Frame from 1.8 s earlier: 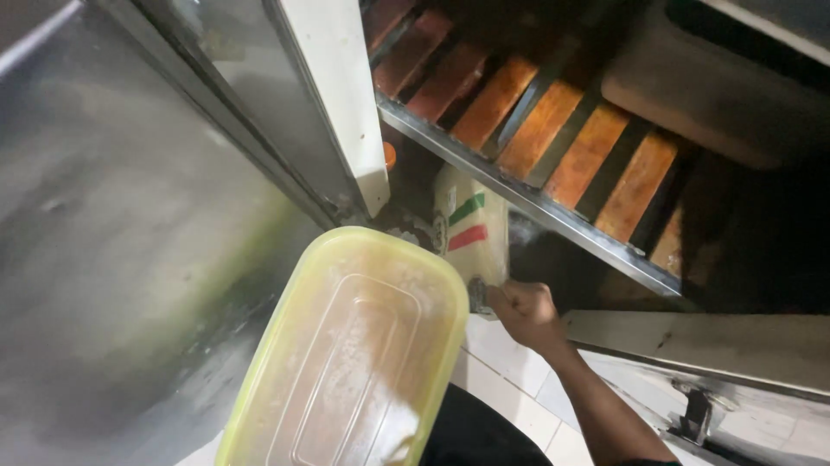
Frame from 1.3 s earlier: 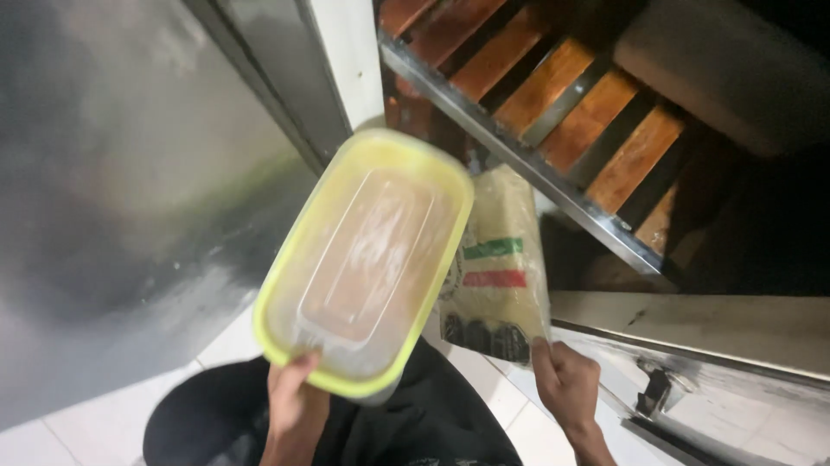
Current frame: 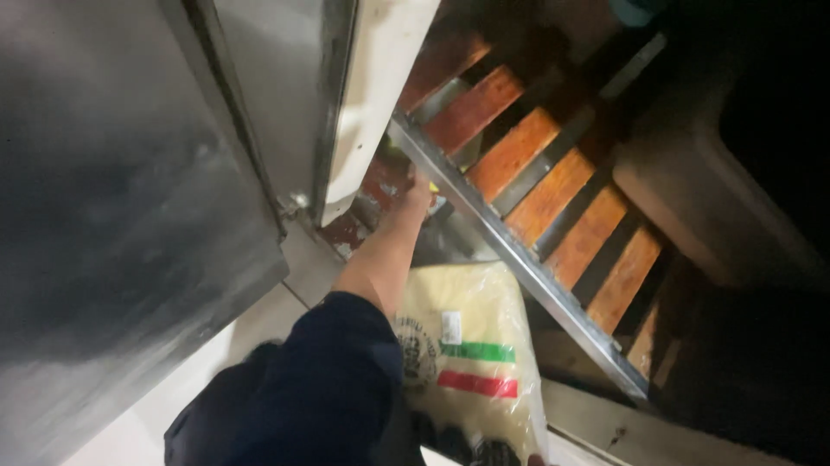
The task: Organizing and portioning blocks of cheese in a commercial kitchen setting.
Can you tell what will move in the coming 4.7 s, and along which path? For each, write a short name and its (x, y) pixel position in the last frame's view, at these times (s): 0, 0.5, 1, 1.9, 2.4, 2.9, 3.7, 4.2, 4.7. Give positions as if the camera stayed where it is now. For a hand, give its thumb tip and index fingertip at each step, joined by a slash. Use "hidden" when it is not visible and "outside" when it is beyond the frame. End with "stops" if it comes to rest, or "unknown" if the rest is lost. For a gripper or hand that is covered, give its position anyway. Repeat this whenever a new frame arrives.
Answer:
left hand: (451, 149)/(428, 140) (460, 166)/(454, 152) (451, 244)/(448, 252) outside unknown

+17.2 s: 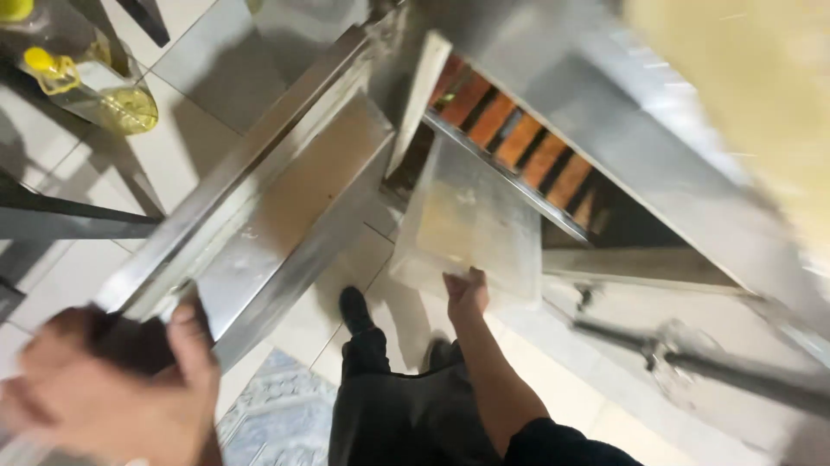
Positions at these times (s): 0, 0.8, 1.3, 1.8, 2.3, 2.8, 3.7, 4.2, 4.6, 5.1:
packaged mozzarella block: (746, 91) (746, 91) (746, 91) (746, 91) (746, 91) (746, 91) (746, 91) (746, 91) (746, 91) outside
stainless steel fridge door: hidden (532, 345) (582, 222) (585, 177) (585, 177) hidden hidden hidden hidden hidden
large translucent lidded bin: (469, 227) outside outside outside outside outside outside outside stops
right hand: (477, 266)/(470, 265) outside unknown

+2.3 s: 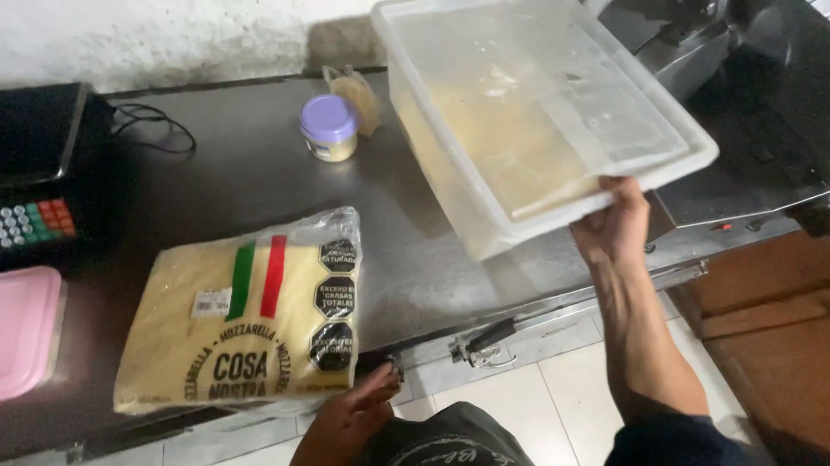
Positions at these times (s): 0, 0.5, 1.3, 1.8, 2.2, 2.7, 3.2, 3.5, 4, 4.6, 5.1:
packaged mozzarella block: (244, 317) (244, 317) (244, 317) (244, 317) (244, 317) (278, 301) (259, 275) (271, 278) (285, 267) (285, 266) (273, 264)
large translucent lidded bin: (532, 116) (514, 58) (446, 59) (432, 112) stops
left hand: (387, 406)/(391, 371) (420, 335)/(414, 312) (414, 319)/(400, 296) (379, 296)/(360, 284) (187, 401)/(149, 410) (159, 378)/(140, 377) (225, 374)/(194, 365) (213, 362)/(208, 367) (283, 364)/(255, 348) (279, 365)/(240, 354) (245, 366)/(214, 342)
right hand: (607, 186)/(605, 176) (589, 84)/(578, 75) (539, 11)/(540, 13) (518, 101)/(514, 105) (427, 263)/(417, 257) (354, 287)/(353, 265) (374, 238)/(376, 222) (441, 279)/(441, 268) (425, 294)/(423, 283) (409, 294)/(405, 268) (384, 282)/(382, 249)

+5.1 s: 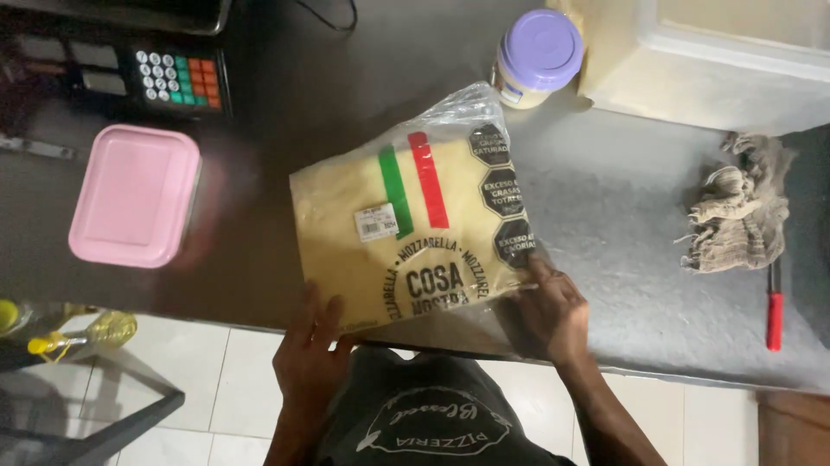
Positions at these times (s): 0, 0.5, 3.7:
packaged mozzarella block: (409, 220) (373, 100) (318, 113)
left hand: (357, 325)/(336, 295) (307, 179)/(280, 148) unknown
right hand: (520, 288)/(537, 254) (454, 186)/(482, 150) unknown

